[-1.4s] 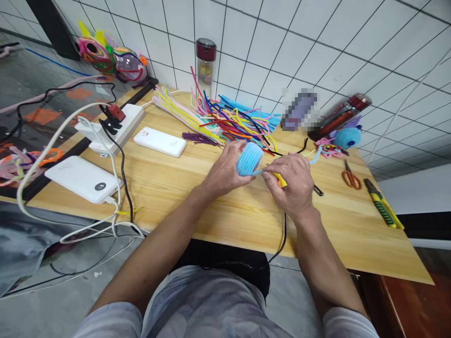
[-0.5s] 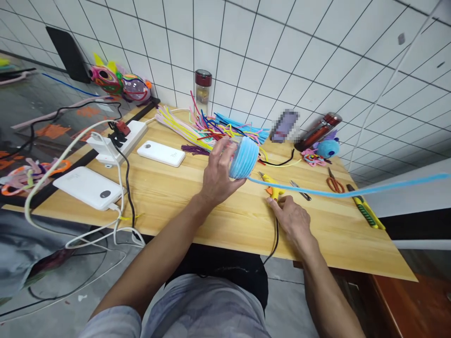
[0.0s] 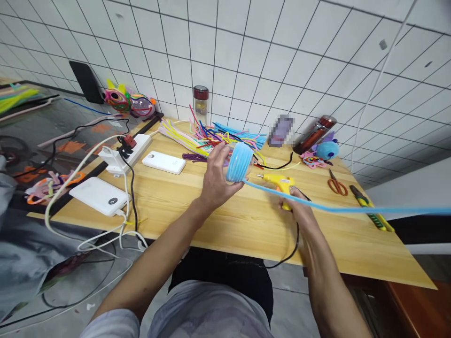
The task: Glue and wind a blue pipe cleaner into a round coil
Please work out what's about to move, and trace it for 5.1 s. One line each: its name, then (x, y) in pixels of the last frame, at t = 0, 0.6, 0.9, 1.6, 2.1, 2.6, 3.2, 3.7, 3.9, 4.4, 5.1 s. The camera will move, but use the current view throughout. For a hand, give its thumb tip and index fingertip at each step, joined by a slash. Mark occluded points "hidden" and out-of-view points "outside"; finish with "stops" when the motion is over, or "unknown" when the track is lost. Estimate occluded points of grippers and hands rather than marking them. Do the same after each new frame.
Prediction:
blue pipe cleaner coil on a clear ball: (239, 162) (235, 166) (236, 166) (239, 169) (240, 169) (241, 169) (242, 170) (242, 171) (242, 171) (240, 175) (234, 175)
yellow hot glue gun: (281, 183) (279, 176) (281, 182) (276, 185) (276, 186) (276, 186) (276, 186) (277, 186) (281, 183) (288, 175) (270, 202)
left hand: (247, 180)/(229, 149) (245, 185)/(224, 150) (244, 185)/(225, 152) (246, 189)/(229, 154) (247, 190)/(230, 155) (248, 190)/(231, 155) (250, 190)/(232, 155) (249, 190)/(233, 157) (250, 191)/(233, 157) (248, 189)/(235, 162) (241, 188)/(230, 163)
right hand: (278, 193)/(282, 198) (275, 188)/(267, 186) (277, 194)/(268, 187) (270, 195)/(262, 191) (270, 195)/(265, 196) (270, 195)/(267, 199) (270, 196)/(266, 198) (271, 196)/(265, 194) (275, 193)/(267, 191) (286, 182)/(280, 183) (280, 199)/(288, 193)

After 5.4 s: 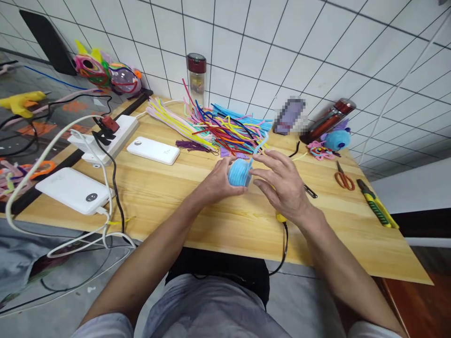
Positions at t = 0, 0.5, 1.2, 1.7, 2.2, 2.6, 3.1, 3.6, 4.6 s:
blue pipe cleaner coil on a clear ball: (239, 174) (242, 177) (243, 177) (243, 179) (243, 181) stops
left hand: (246, 190)/(238, 159) (249, 195)/(244, 163) (249, 194)/(246, 162) (251, 196)/(246, 164) (252, 191)/(245, 166) (250, 188)/(245, 168) (251, 185)/(247, 169) (252, 184)/(247, 170) (247, 169)/(246, 166)

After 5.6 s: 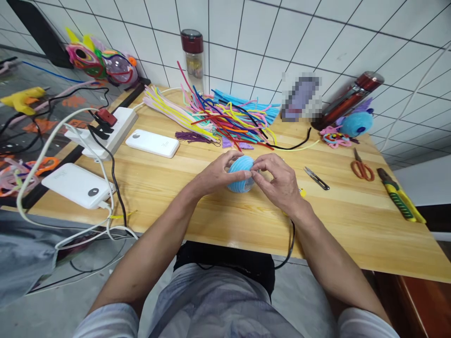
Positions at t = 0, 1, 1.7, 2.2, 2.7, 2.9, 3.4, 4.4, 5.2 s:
left hand: (253, 175)/(246, 159) (249, 166)/(245, 158) (254, 175)/(244, 157) (252, 173)/(248, 158) (251, 171)/(245, 159) stops
right hand: (252, 171)/(251, 174) (260, 166)/(258, 171) (260, 167)/(258, 171) (258, 168)/(257, 171) (254, 172)/(253, 170) (250, 177)/(250, 172) (251, 177)/(251, 172) (248, 178)/(250, 171) (251, 187)/(249, 171)

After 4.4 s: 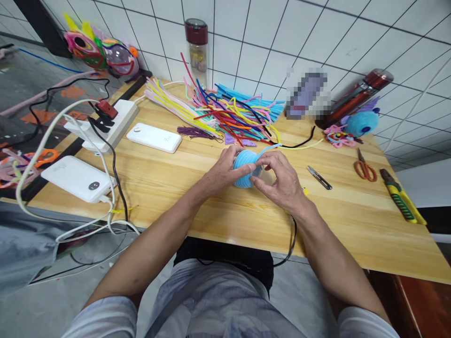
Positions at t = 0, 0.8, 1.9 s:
right hand: (251, 175)/(254, 168) (254, 184)/(253, 168) (252, 177)/(254, 168)

